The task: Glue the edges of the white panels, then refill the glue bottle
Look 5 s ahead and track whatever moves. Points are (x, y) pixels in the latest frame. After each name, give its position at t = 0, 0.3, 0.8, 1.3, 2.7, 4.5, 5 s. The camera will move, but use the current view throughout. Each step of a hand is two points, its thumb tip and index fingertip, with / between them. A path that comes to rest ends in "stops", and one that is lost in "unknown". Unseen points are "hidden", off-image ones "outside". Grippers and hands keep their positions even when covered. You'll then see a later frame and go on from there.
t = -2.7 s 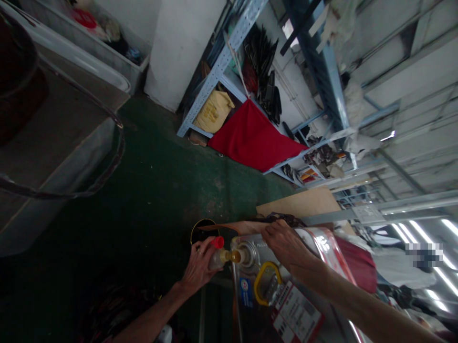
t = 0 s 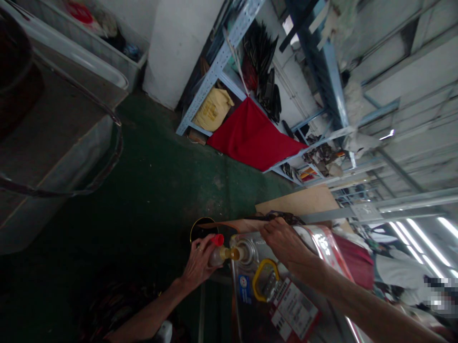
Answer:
large metal glue can: (290, 288) (290, 288) (290, 289) (291, 288) (332, 295) (348, 270) (340, 269)
translucent plastic glue bottle: (216, 256) (216, 256) (217, 257) (219, 257) (260, 250) hidden hidden
red nozzle cap: (218, 240) (218, 240) (218, 241) (220, 240) (258, 231) hidden hidden
left hand: (221, 263)/(218, 241) (221, 263)/(218, 241) (222, 263)/(218, 241) (225, 264)/(221, 240) (264, 254)/(261, 231) unknown
right hand: (267, 235)/(264, 235) (268, 234)/(264, 236) (267, 234)/(264, 236) (268, 233)/(266, 236) (317, 226)/(314, 231) (367, 222)/(358, 222) (383, 222)/(384, 209)

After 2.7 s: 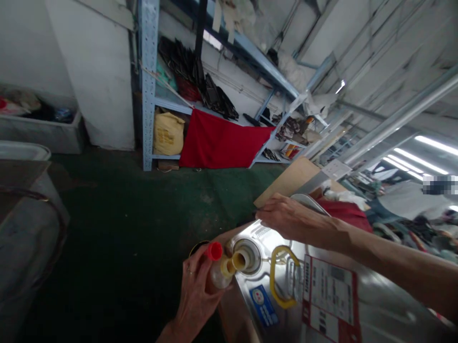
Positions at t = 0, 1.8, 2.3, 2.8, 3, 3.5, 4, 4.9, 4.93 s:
large metal glue can: (315, 288) (350, 242) (346, 249) stops
translucent plastic glue bottle: (219, 275) hidden hidden (243, 263) (217, 270) outside hidden hidden hidden
red nozzle cap: (214, 252) hidden hidden (233, 226) (208, 226) (166, 255) hidden outside outside
right hand: (266, 220)/(267, 227) (327, 185)/(320, 189) (342, 178)/(339, 164) (453, 260)/outside (401, 319)/(454, 300) (278, 322)/(253, 282) unknown

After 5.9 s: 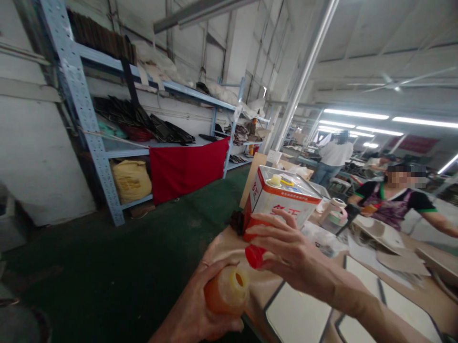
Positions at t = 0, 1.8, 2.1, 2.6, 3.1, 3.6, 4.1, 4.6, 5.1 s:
translucent plastic glue bottle: (228, 292) (218, 257) (221, 254) (220, 245) (218, 241) (205, 236) (214, 239) (239, 249) (255, 244)
red nozzle cap: (255, 254) hidden (223, 209) (228, 208) (225, 212) (206, 207) (217, 213) (245, 219) (263, 223)
left hand: (242, 334)/(236, 263) (229, 254)/(215, 224) (231, 245)/(216, 219) (233, 240)/(217, 219) (229, 238)/(213, 220) (216, 231)/(204, 215) (225, 235)/(210, 217) (250, 245)/(232, 224) (264, 242)/(247, 225)
right hand: (259, 261)/(248, 255) (217, 231)/(220, 238) (224, 234)/(220, 232) (218, 223)/(220, 225) (223, 219)/(217, 220) (212, 222)/(200, 216) (218, 220)/(212, 221) (251, 228)/(240, 227) (260, 232)/(259, 229)

